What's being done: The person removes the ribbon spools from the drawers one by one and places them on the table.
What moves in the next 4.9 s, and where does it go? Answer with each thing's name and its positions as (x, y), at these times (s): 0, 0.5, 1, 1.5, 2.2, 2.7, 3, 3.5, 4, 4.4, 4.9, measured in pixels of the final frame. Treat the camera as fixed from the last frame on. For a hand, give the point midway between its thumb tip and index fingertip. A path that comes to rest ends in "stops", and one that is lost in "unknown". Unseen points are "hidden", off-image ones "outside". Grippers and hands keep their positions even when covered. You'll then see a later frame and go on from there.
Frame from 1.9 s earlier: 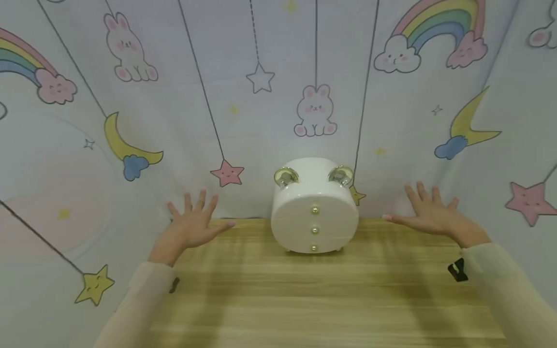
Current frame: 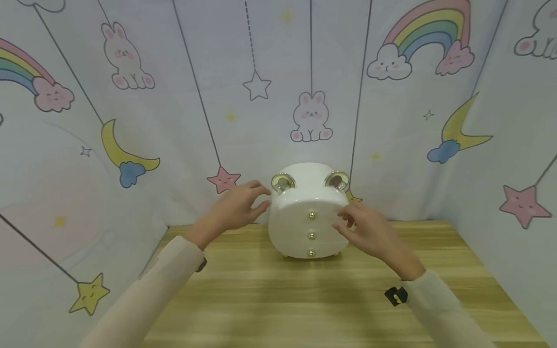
left hand: (266, 200) (283, 200) (288, 204) stops
right hand: (331, 222) (313, 223) (303, 222) (303, 219) (304, 217) (305, 217) (304, 217) (305, 219) (307, 224) (308, 228) (308, 235)

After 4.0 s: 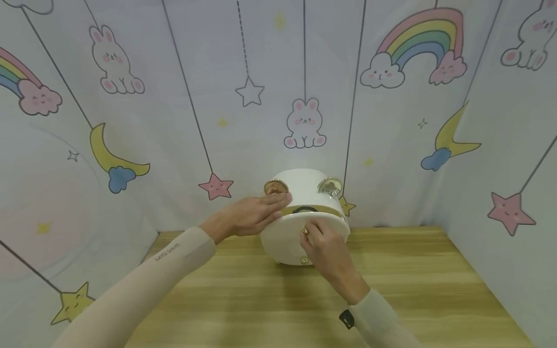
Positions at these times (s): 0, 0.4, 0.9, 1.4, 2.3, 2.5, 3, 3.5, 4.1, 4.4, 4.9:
white arched top drawer with gold knob: (304, 222) (305, 225) (306, 229) (306, 234) (307, 241) (308, 243) (308, 246) stops
right hand: (300, 231) (301, 235) (301, 242) (301, 248) (302, 260) (302, 261) (301, 266) (301, 267) (301, 267) (307, 262) (317, 256)

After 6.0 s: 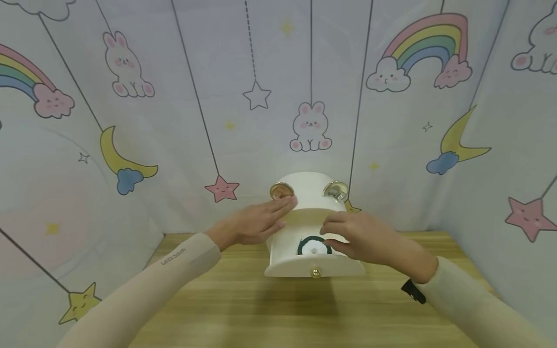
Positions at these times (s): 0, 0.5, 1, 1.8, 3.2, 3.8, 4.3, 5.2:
dark green ribbon spool: (314, 247) (314, 247) (314, 247) (313, 248) (316, 237) (326, 225) (341, 223) (369, 226)
right hand: (320, 239) (315, 244) (304, 250) (298, 254) (307, 239) (314, 227) (330, 226) (355, 228)

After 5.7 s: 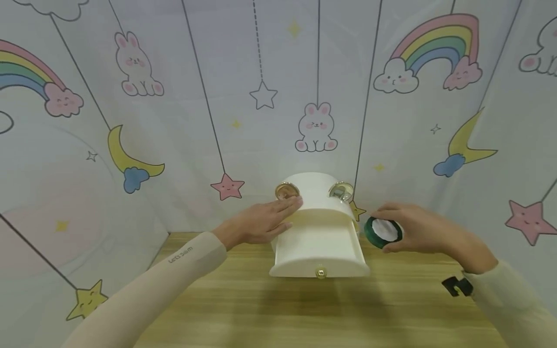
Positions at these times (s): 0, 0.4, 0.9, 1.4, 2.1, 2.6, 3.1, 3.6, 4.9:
dark green ribbon spool: (383, 231) (385, 236) (388, 240) (387, 244) (377, 250) (374, 254) (373, 255) (373, 256) (378, 255)
right hand: (367, 233) (372, 237) (374, 240) (376, 245) (367, 251) (365, 256) (365, 257) (365, 257) (366, 242)

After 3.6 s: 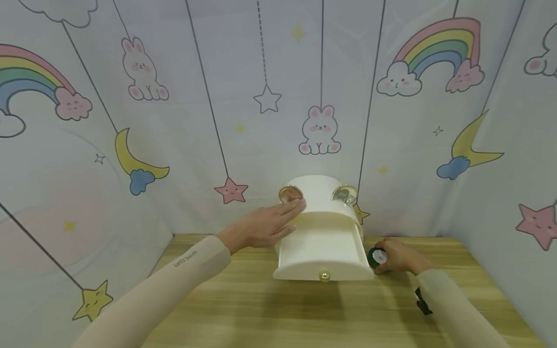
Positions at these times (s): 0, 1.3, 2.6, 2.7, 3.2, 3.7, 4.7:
right hand: (369, 259) (370, 245) (355, 238) (351, 238) (340, 252) (327, 269) (315, 278)

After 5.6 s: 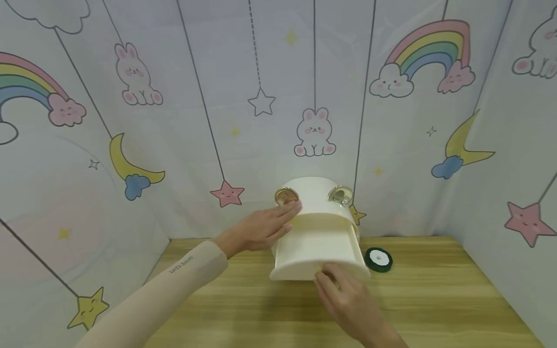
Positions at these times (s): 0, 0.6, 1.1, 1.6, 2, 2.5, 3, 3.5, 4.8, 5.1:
white arched top drawer with gold knob: (319, 251) (318, 244) (317, 239) (317, 235) (316, 231) stops
right hand: (310, 277) (311, 265) (309, 255) (310, 245) (308, 239) (308, 234) (308, 233) (308, 236) (308, 249) (307, 249)

